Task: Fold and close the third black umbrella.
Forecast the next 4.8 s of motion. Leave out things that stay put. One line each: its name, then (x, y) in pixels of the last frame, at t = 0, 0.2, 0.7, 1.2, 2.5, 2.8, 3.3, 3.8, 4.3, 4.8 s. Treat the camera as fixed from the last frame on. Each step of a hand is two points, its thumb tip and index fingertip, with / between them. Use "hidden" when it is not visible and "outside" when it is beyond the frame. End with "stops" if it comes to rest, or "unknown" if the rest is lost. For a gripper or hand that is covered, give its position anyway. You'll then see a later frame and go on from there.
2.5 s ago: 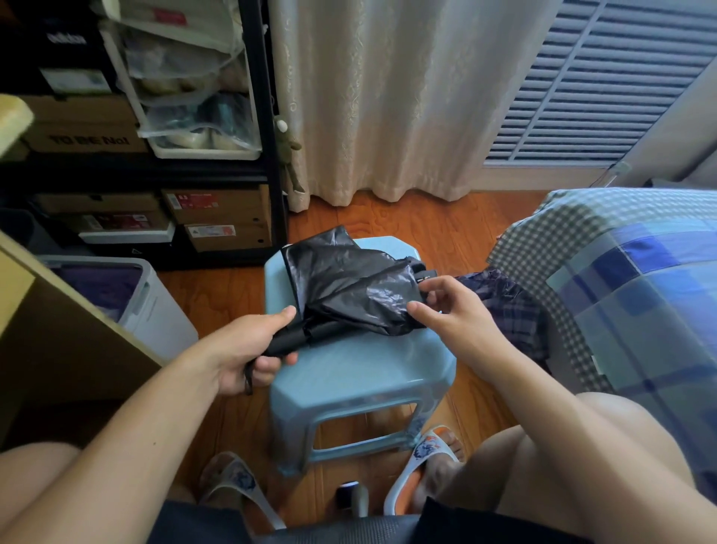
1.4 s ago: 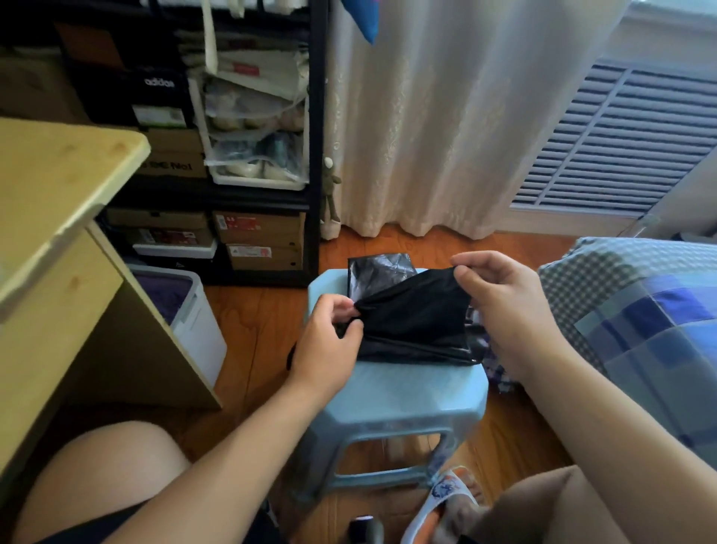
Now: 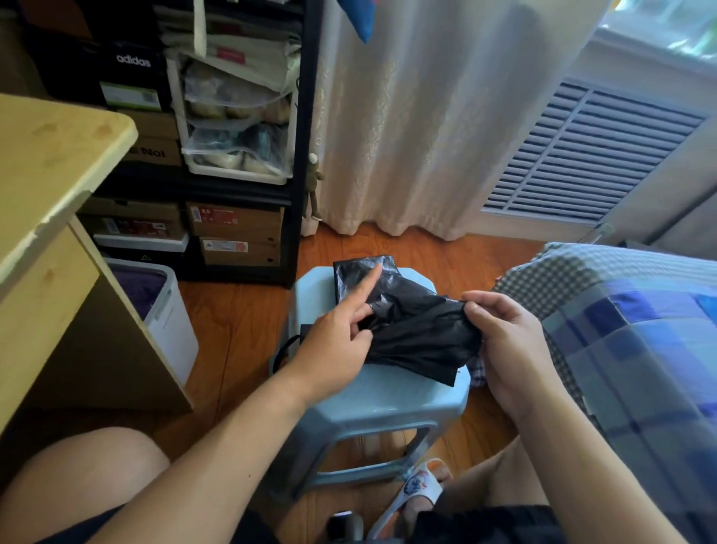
black folding umbrella: (401, 325) (402, 324) (402, 324) (409, 328) (404, 326) (397, 315) (395, 309) (392, 306) (402, 310) (406, 315)
left hand: (366, 329)/(382, 263) (367, 303)/(362, 259) (384, 308)/(379, 278) (369, 302)/(368, 264) (366, 282)/(368, 268) (369, 291)/(354, 251) (348, 262)/(351, 261) (347, 264)/(344, 254) (366, 286)/(351, 264) (369, 301)/(352, 249)
right hand: (465, 308)/(458, 300) (460, 290)/(452, 279) (469, 288)/(459, 279) (475, 287)/(466, 280) (458, 285)/(459, 280) (443, 259)/(453, 260) (432, 262)/(429, 271) (413, 252)/(423, 265) (435, 250)/(439, 260) (449, 252)/(443, 257)

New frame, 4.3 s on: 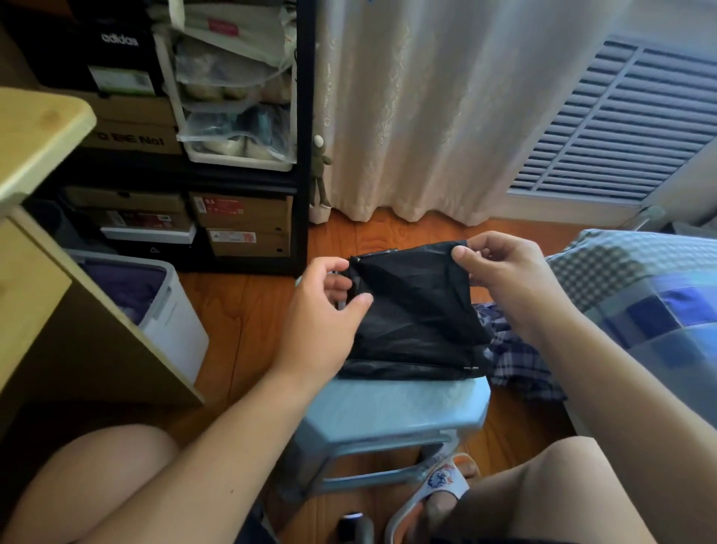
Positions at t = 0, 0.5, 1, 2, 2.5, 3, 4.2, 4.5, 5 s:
black folding umbrella: (410, 319) (414, 326) (414, 332) (418, 333) (417, 332) (411, 335) (414, 333) (412, 332) (402, 312)
left hand: (368, 291)/(351, 265) (370, 310)/(350, 249) (385, 317)/(365, 256) (387, 331)/(384, 251) (371, 309)/(370, 248) (365, 301)/(387, 287) (377, 305)/(365, 272) (362, 292)/(364, 262) (360, 259)/(360, 261)
right hand: (450, 247)/(454, 260) (467, 251)/(460, 256) (469, 265)/(460, 256) (473, 264)/(470, 260) (476, 259)/(473, 254) (474, 259)/(470, 255) (473, 261)/(469, 256) (478, 258)/(470, 252) (431, 246)/(430, 217)

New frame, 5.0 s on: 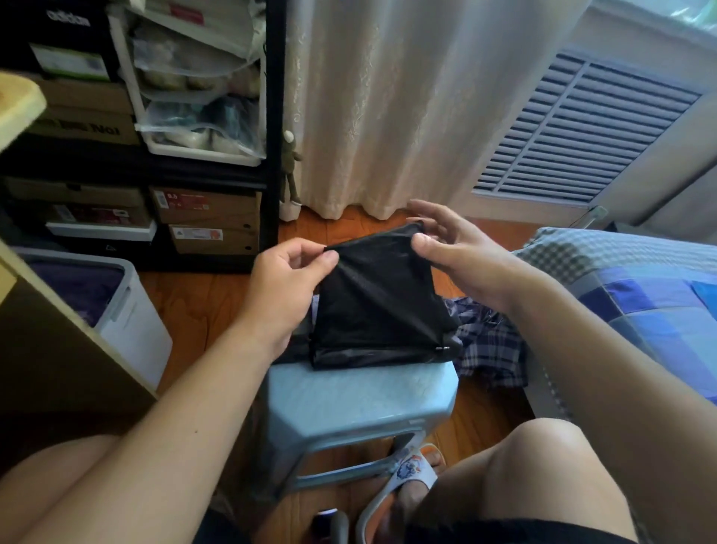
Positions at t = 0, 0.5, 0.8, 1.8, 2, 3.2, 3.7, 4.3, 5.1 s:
black folding umbrella: (376, 305) (390, 305) (388, 314) (383, 315) (385, 318) (367, 318) (367, 325) (369, 330) (349, 317)
left hand: (334, 253)/(335, 256) (364, 307)/(364, 283) (356, 330)/(337, 282) (330, 350)/(308, 306) (331, 348)/(310, 304) (289, 333)/(299, 349) (284, 329)/(287, 355) (295, 353)/(290, 351) (290, 366)/(287, 335)
right hand: (404, 240)/(402, 213) (420, 233)/(423, 237) (451, 327)/(452, 333) (457, 317)/(459, 311) (460, 310)/(457, 297) (451, 321)/(446, 316) (451, 315)/(449, 323) (449, 334)/(447, 327) (411, 312)/(404, 294)

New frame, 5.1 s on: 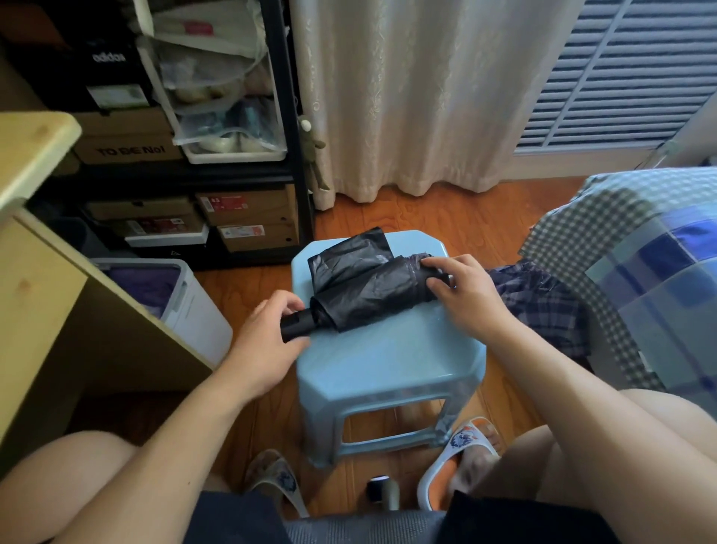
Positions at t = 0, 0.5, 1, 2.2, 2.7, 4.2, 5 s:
black folding umbrella: (365, 289) (371, 312) (362, 310) (371, 347) (303, 112) (364, 312) (364, 310)
left hand: (312, 337)/(305, 309) (294, 311)/(293, 338) (295, 314)/(292, 340) (306, 379)/(302, 379) (243, 203)/(245, 171) (320, 384)/(302, 340) (318, 335)/(325, 334)
right hand: (430, 280)/(422, 262) (445, 280)/(449, 279) (364, 305)/(377, 322) (438, 264)/(453, 293) (505, 189)/(521, 212) (441, 197)/(451, 208) (416, 292)/(415, 236)

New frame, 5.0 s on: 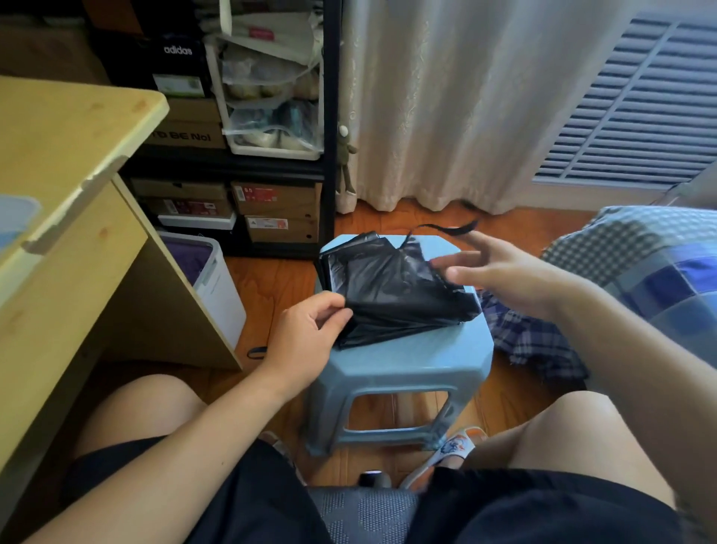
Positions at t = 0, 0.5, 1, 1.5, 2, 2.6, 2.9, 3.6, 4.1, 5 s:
left hand: (347, 311)/(352, 311) (343, 307)/(350, 306) (350, 336)/(340, 299) (331, 315)/(329, 307) (315, 347)/(317, 332) (344, 324)/(330, 306) (357, 284)/(328, 280) (341, 293)/(337, 293) (324, 266)/(314, 283) (309, 322)/(312, 313)
right hand: (441, 280)/(441, 236) (381, 272)/(382, 266) (397, 247)/(409, 232) (398, 239)/(399, 233) (385, 245)/(398, 241) (474, 244)/(471, 241) (472, 352)/(468, 320) (460, 313)/(465, 324) (498, 268)/(497, 290) (368, 204)/(381, 215)

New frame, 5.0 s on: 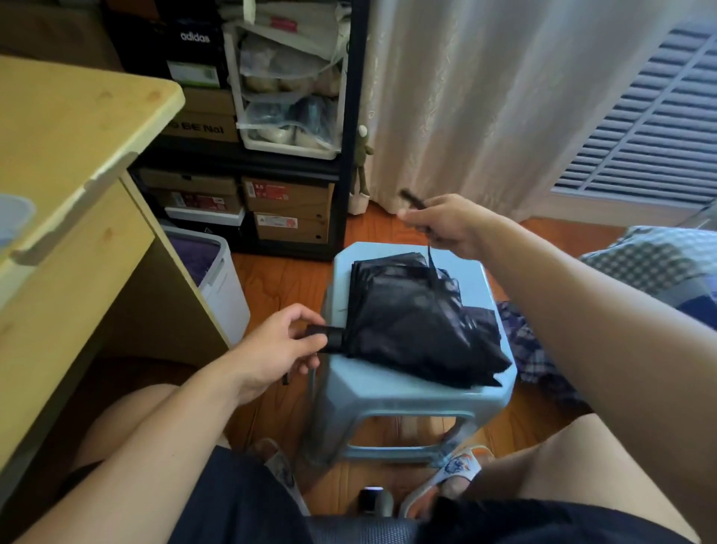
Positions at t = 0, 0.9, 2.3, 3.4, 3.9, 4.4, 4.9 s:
black folding umbrella: (412, 323) (382, 286) (416, 330) (424, 352) (423, 368) (414, 372) (416, 375)
left hand: (322, 338)/(326, 328) (314, 324)/(304, 312) (338, 339)/(347, 334) (352, 356)/(358, 341) (342, 377)/(362, 357) (390, 336)/(389, 322) (375, 325)/(371, 338)
right hand: (391, 214)/(403, 225) (493, 316)/(492, 348) (455, 401)/(445, 437) (465, 406)/(459, 385) (440, 339)/(439, 341) (440, 338)/(447, 344) (445, 345)/(453, 353)

